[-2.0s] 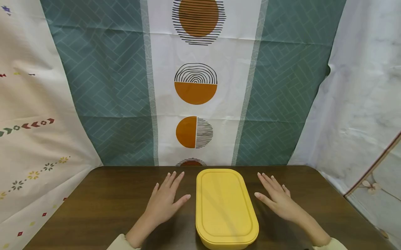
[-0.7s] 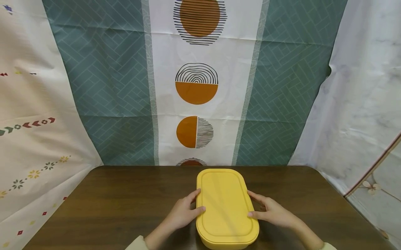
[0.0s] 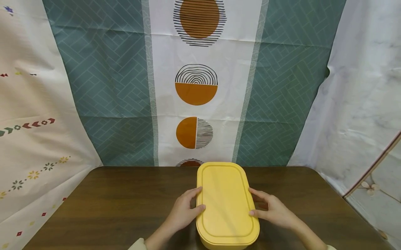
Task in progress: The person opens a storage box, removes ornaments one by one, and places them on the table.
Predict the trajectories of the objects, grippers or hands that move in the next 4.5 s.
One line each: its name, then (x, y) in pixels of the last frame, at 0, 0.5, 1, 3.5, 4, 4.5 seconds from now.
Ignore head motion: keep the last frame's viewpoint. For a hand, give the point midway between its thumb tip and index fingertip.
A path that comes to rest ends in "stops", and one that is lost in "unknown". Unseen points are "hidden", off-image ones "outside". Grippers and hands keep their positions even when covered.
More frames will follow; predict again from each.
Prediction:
yellow plastic box lid: (226, 201) (229, 199) (252, 203) (294, 215) stops
left hand: (202, 196) (205, 192) (226, 195) unknown
right hand: (248, 200) (251, 196) (273, 197) (316, 217) (314, 214) (291, 203)

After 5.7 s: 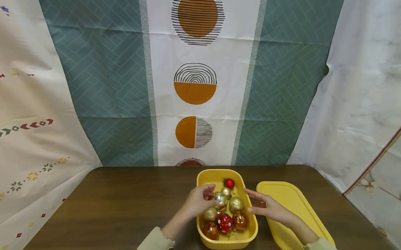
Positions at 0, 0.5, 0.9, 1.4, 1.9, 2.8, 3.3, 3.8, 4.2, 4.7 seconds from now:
shiny pale gold ball ornament: (219, 200) (220, 200) (221, 199) (221, 199) (214, 182) (185, 185) stops
left hand: (216, 195) (217, 195) (221, 200) (221, 200) (212, 181) (182, 183) (181, 185) (182, 185) (182, 187) (180, 188)

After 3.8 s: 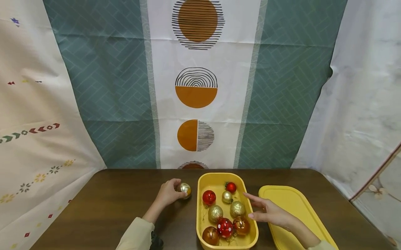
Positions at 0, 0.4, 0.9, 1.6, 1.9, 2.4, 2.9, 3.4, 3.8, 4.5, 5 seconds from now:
shiny pale gold ball ornament: (184, 190) (184, 190) (182, 190) (179, 191) (181, 191) (180, 191) (165, 196) stops
red ball ornament with white dots: (225, 227) (225, 227) (225, 227) (225, 227) (225, 227) (225, 227) (225, 227) (225, 227) (225, 228) (222, 213) (191, 190)
left hand: (183, 188) (183, 190) (181, 191) (181, 192) (182, 191) (183, 188) (210, 200) (227, 224) (229, 228) (225, 211) (190, 188)

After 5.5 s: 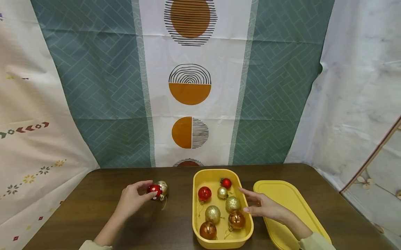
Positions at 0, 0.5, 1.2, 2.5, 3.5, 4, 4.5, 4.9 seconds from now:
red ball ornament with white dots: (154, 192) (147, 199) (150, 199) (152, 202) stops
shiny bronze ball ornament: (208, 231) (208, 231) (208, 231) (208, 231) (209, 231) (209, 230) (207, 212) (193, 196)
left hand: (153, 188) (145, 197) (148, 198) (190, 205) (205, 230) (205, 229) (208, 213) (192, 194)

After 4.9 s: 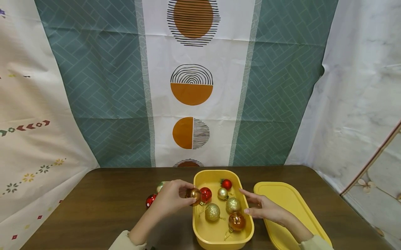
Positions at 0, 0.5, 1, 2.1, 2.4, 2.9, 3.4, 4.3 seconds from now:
shiny bronze ball ornament: (194, 197) (180, 199) (176, 201) (173, 200) (173, 200) (182, 196) (186, 197) (179, 197)
left hand: (193, 195) (178, 197) (175, 199) (172, 199) (172, 199) (176, 197) (186, 196) (178, 197)

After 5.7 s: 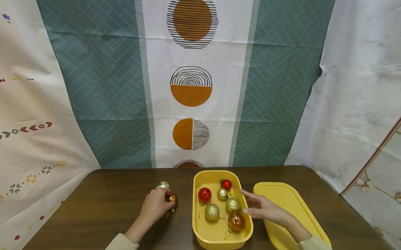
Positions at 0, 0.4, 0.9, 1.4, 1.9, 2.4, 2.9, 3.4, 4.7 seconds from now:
shiny bronze ball ornament: (236, 222) (236, 222) (236, 222) (237, 221) (237, 221) (230, 216) (191, 195) (144, 186) (118, 197)
left hand: (171, 200) (194, 198) (227, 213) (237, 220) (236, 222) (229, 216) (188, 196) (140, 187) (113, 196)

